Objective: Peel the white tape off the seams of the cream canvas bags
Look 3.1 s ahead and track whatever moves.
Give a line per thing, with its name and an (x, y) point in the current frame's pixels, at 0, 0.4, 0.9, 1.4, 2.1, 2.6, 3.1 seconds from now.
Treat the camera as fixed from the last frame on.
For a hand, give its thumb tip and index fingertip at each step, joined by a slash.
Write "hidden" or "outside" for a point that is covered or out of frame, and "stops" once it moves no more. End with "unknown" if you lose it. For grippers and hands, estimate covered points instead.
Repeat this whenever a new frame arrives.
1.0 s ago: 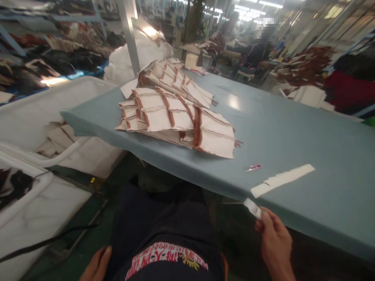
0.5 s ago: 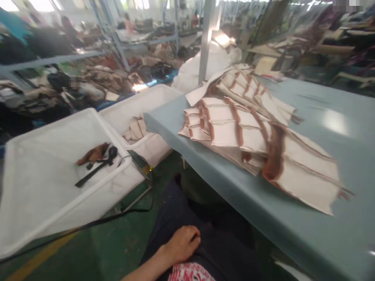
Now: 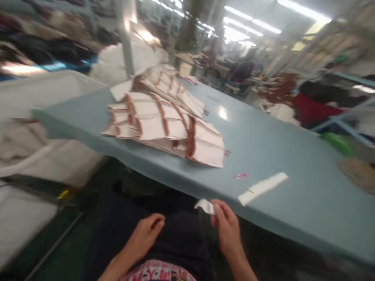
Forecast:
white tape piece: (205, 206) (192, 200) (185, 203) (183, 203) (165, 212) (163, 215) (167, 216)
left hand: (169, 219)/(168, 223) (183, 200)/(182, 188) (177, 198)/(182, 203) (176, 236)/(178, 210) (170, 192)/(165, 212) (164, 174)/(156, 195) (159, 173)/(158, 179)
right hand: (214, 202)/(211, 205) (205, 192)/(196, 198) (197, 194)/(193, 195) (190, 204)/(192, 201) (160, 219)/(162, 208) (164, 220)/(167, 230) (174, 228)/(172, 244)

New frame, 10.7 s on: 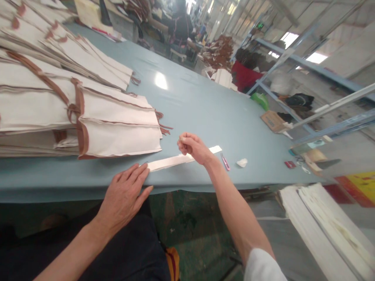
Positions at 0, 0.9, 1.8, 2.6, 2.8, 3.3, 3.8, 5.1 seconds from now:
white tape piece: hidden hidden hidden (147, 168) (152, 166) (153, 168) (154, 171) (162, 164)
long white layered tape strip: (177, 160) (178, 160) (180, 160) (182, 159) (183, 158) (187, 157) (186, 157) (180, 160)
left hand: (150, 185)/(150, 170) (119, 166)/(126, 157) (115, 168)/(121, 167) (146, 175)/(143, 163) (146, 171)/(147, 174) (148, 171)/(148, 170) (148, 171)/(146, 176) (132, 177)/(136, 175)
right hand: (175, 137)/(183, 142) (179, 196)/(182, 202) (141, 176)/(142, 177) (149, 167)/(147, 175) (154, 167)/(151, 174) (156, 169)/(152, 177) (156, 172)/(149, 177) (154, 167)/(156, 175)

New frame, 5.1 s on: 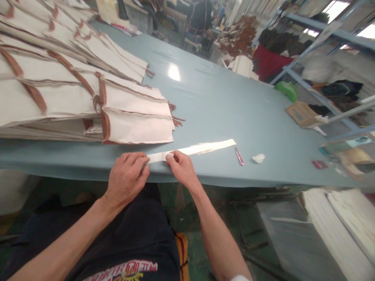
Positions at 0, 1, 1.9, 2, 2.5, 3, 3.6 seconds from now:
white tape piece: (173, 154) (205, 142) (224, 134) (231, 133) (273, 126) (145, 173) (65, 258)
long white layered tape strip: (191, 150) (189, 150) (194, 146) (194, 145) (198, 147) (120, 189) (120, 189)
left hand: (146, 163)/(149, 162) (170, 167)/(170, 156) (170, 168)/(171, 156) (171, 168)/(171, 157) (167, 158)/(170, 153) (124, 255)/(185, 196) outside/(56, 227)
right hand: (166, 156)/(167, 163) (217, 129)/(216, 139) (253, 117)/(247, 119) (259, 117)/(252, 118) (285, 111)/(275, 118) (150, 170)/(152, 185) (114, 252)/(119, 260)

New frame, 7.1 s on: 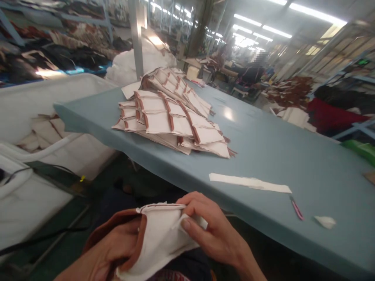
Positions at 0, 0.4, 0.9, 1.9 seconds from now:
white tape piece: (189, 222) (189, 226) (177, 246) (169, 218)
cream canvas bag with brown trim: (152, 238) (174, 208) (169, 216) (157, 211)
right hand: (180, 218)/(185, 229) (197, 221)/(192, 230) (188, 240)/(183, 251) (165, 213)/(164, 219)

